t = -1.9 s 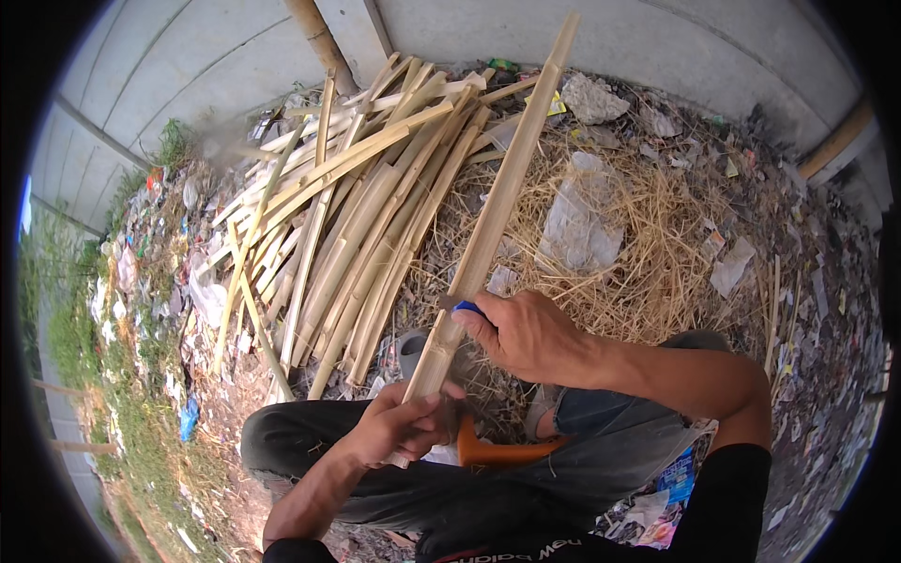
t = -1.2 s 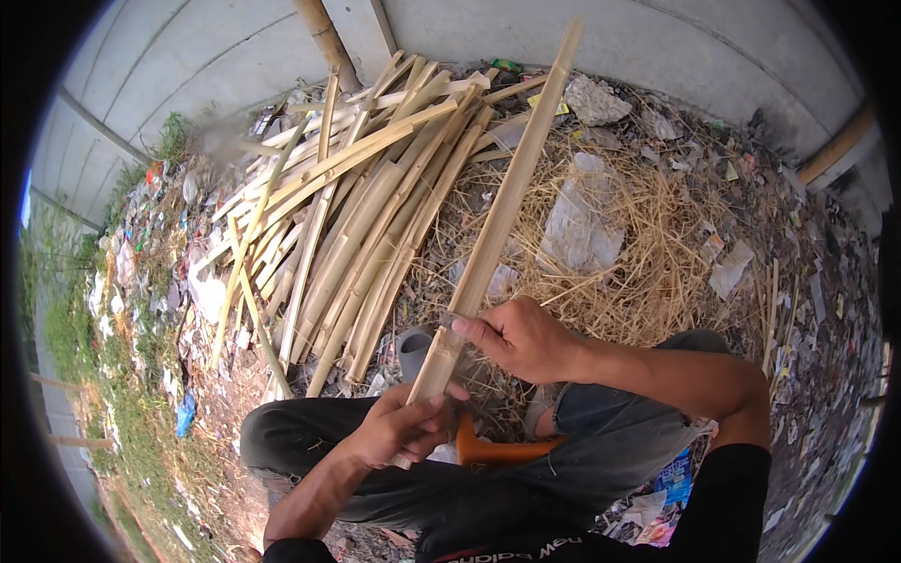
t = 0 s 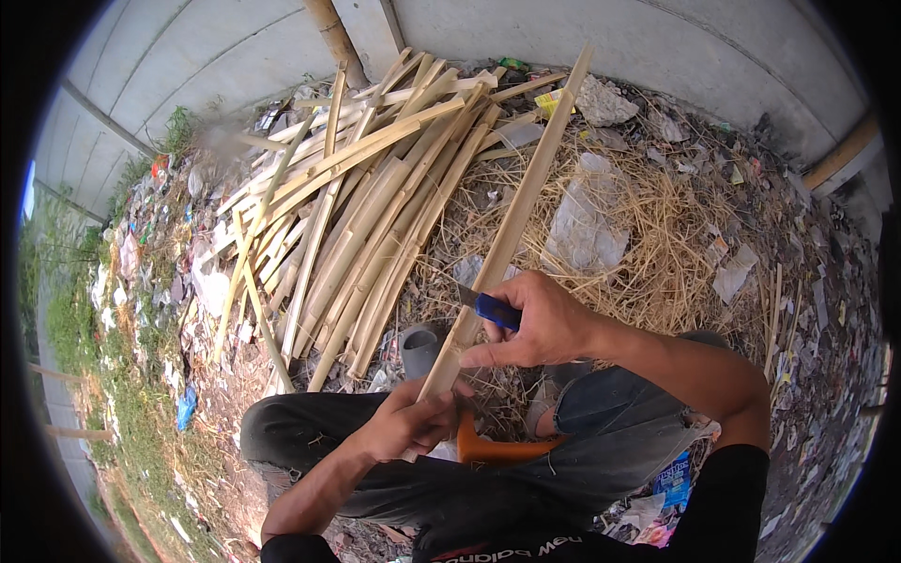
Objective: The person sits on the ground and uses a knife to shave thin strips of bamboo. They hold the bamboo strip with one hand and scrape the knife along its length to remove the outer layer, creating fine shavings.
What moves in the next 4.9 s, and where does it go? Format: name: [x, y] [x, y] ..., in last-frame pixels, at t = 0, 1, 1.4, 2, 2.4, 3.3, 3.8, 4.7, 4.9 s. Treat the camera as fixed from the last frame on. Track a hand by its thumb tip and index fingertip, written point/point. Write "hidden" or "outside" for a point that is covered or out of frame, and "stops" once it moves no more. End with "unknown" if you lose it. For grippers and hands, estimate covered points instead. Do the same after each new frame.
long split bamboo strip: [514, 225] [549, 276] [538, 310] [531, 325] [530, 326] [525, 322] [523, 319] stops
blue-handled knife: [491, 307] [542, 350] [535, 376] [516, 398] [531, 411] [501, 395] [504, 396] [497, 394] [498, 386]
left hand: [447, 394]/[467, 397] [518, 411]/[524, 376] [513, 412]/[518, 393] [512, 398]/[513, 398] [513, 395]/[510, 405] [503, 399]/[499, 408] [508, 395]/[499, 409] [506, 397]/[495, 411] [499, 394]/[487, 411]
right hand: [472, 362]/[507, 346] [517, 367]/[525, 347] [531, 386]/[539, 376] [520, 409]/[522, 420] [522, 397]/[529, 419] [503, 404]/[518, 421] [510, 399]/[527, 421] [505, 402]/[516, 415] [502, 392]/[519, 401]

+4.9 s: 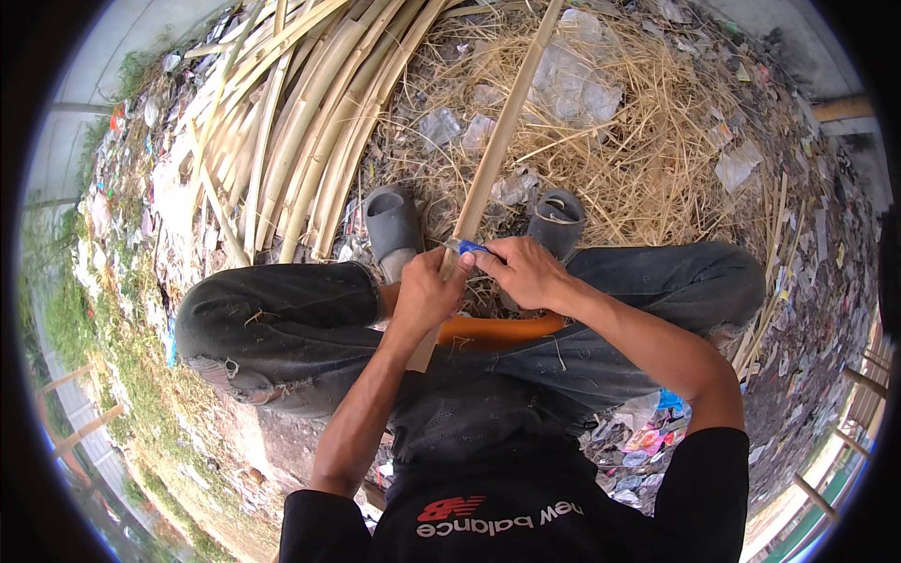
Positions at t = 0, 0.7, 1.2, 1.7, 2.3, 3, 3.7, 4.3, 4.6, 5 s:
blue-handled knife: [470, 248] [475, 247] [483, 249] [475, 245] [476, 246] [521, 167] [482, 223] [475, 242] [474, 246] [492, 191]
left hand: [471, 256]/[459, 278] [476, 251]/[472, 264] [488, 277]/[479, 263] [478, 293]/[469, 263] [472, 276]/[459, 262] [466, 282]/[460, 258] [467, 279]/[463, 258] [473, 282]/[466, 269] [463, 280]/[463, 266] [462, 286]/[463, 267]
right hand: [475, 253]/[497, 267] [477, 256]/[500, 262] [476, 256]/[506, 274] [471, 247]/[519, 264] [470, 255]/[509, 267] [510, 183]/[538, 214] [470, 232]/[503, 248] [468, 250]/[503, 257] [470, 244]/[507, 250] [486, 192]/[517, 217]

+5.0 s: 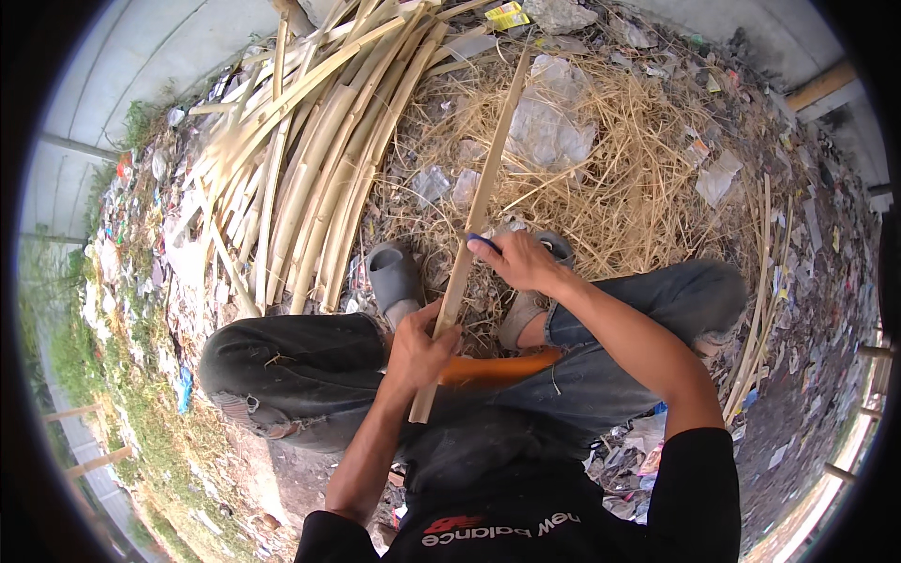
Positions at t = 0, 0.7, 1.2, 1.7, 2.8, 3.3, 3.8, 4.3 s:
long split bamboo strip: [477, 218] [477, 215] [471, 220] [471, 218] [478, 193] [487, 165] [512, 157] [510, 140]
blue-handled knife: [480, 241] [476, 248] [466, 296] [463, 308] [475, 254] [475, 293] [529, 136] [477, 315]
left hand: [458, 329]/[459, 312] [451, 332]/[451, 309] [449, 331]/[442, 300] [447, 332]/[439, 302] [429, 360]/[432, 322] [419, 375]/[425, 327] [427, 383]/[426, 332] [433, 381]/[434, 333]
right hand: [475, 242]/[506, 262] [471, 247]/[503, 262] [456, 308]/[494, 312] [460, 302]/[497, 308] [473, 265]/[507, 273] [467, 313]/[505, 297] [515, 169]/[547, 204] [467, 338]/[514, 313]

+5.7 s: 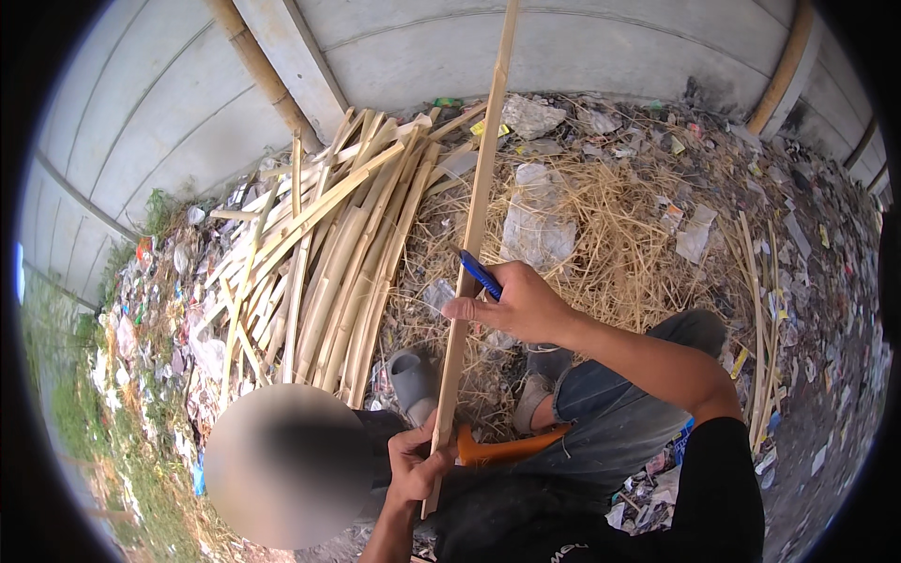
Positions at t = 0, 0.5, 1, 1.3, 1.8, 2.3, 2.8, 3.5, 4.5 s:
long split bamboo strip: [474, 232] [456, 237] [464, 233] [466, 232] [497, 227] [462, 233] [458, 235] [456, 237] [504, 227]
blue-handled knife: [480, 274] [457, 342] [467, 292] [474, 258] [589, 90] [478, 322] [471, 277] [473, 284] [561, 135]
left hand: [448, 452]/[454, 418] [443, 441]/[443, 397] [438, 444]/[446, 409] [438, 444]/[446, 416] [441, 460]/[438, 417] [439, 439]/[433, 398] [433, 438]/[424, 396] [430, 440]/[419, 393] [446, 451]/[442, 412]
right hand: [446, 312]/[473, 314] [446, 364]/[485, 346] [457, 302]/[487, 298] [461, 285]/[494, 289] [584, 98]/[601, 145] [476, 335]/[519, 322] [460, 308]/[503, 307] [461, 306]/[501, 308] [538, 141]/[542, 175]

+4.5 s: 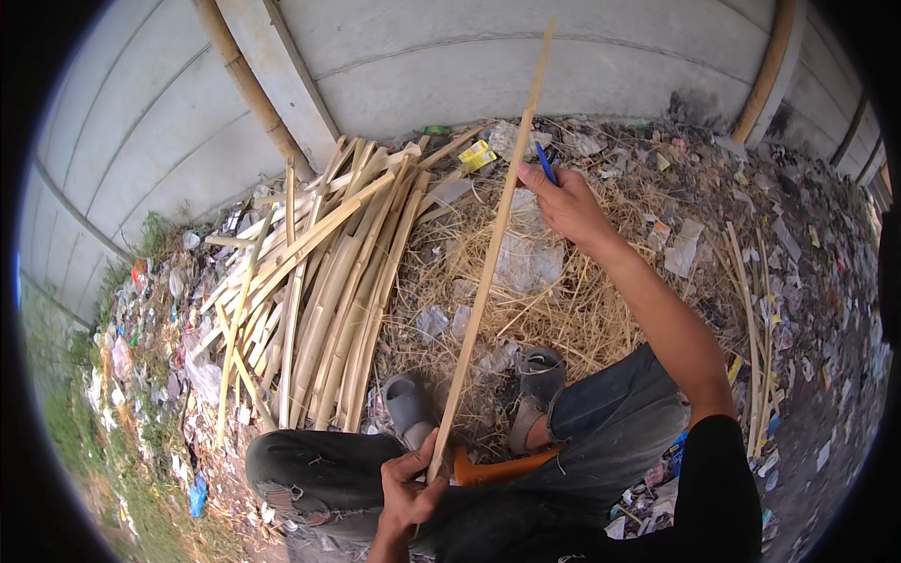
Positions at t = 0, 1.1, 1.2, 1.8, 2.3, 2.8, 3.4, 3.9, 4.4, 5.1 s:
long split bamboo strip: [493, 253] [469, 260] [466, 259] [446, 257] [441, 255] [457, 268] [462, 268] [461, 263] [439, 272] [436, 286]
blue-handled knife: [545, 163] [489, 253] [475, 311] [453, 353] [448, 390] [450, 398] [461, 399] [458, 347] [443, 387] [326, 474]
left hand: [442, 471]/[438, 433] [442, 457]/[432, 415] [437, 457]/[431, 416] [442, 443]/[431, 397] [440, 431]/[433, 390] [450, 428]/[450, 403] [451, 436]/[446, 387] [447, 442]/[447, 393] [442, 432]/[444, 397] [442, 426]/[439, 388]
right hand: [522, 170]/[528, 202] [478, 265]/[498, 276] [465, 312]/[492, 320] [445, 349]/[473, 353] [435, 392]/[467, 389] [439, 409]/[489, 413] [453, 416]/[477, 416] [449, 340]/[472, 349] [431, 389]/[451, 382] [351, 528]/[378, 442]

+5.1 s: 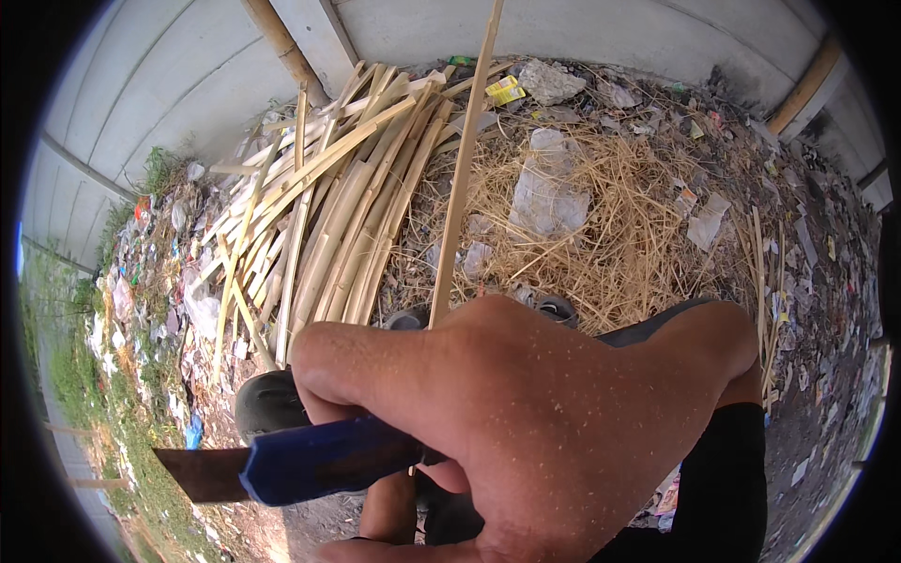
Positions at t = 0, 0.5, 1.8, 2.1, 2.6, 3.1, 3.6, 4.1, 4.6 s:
long split bamboo strip: [455, 218] [448, 204] [468, 203] [447, 205] [471, 205] [384, 167] [253, 250] [416, 379] [451, 348]
blue-handled knife: [317, 462] [463, 257] [468, 346] [494, 269] [487, 276] [485, 321] [527, 304] [518, 318] [466, 310]
left hand: [448, 376]/[448, 333] [438, 378]/[433, 328] [454, 371]/[450, 333] [440, 379]/[450, 361] [439, 381]/[488, 364] [462, 354]/[480, 338] [356, 383]/[298, 358] [393, 411]/[395, 376] [458, 363]/[457, 334]
right hand: [350, 531]/[385, 417] [451, 266]/[484, 273] [450, 371]/[488, 369] [465, 312]/[485, 305] [459, 318]/[450, 287] [462, 352]/[462, 326] [516, 314]/[490, 291] [519, 304]/[501, 287] [467, 327]/[484, 303]

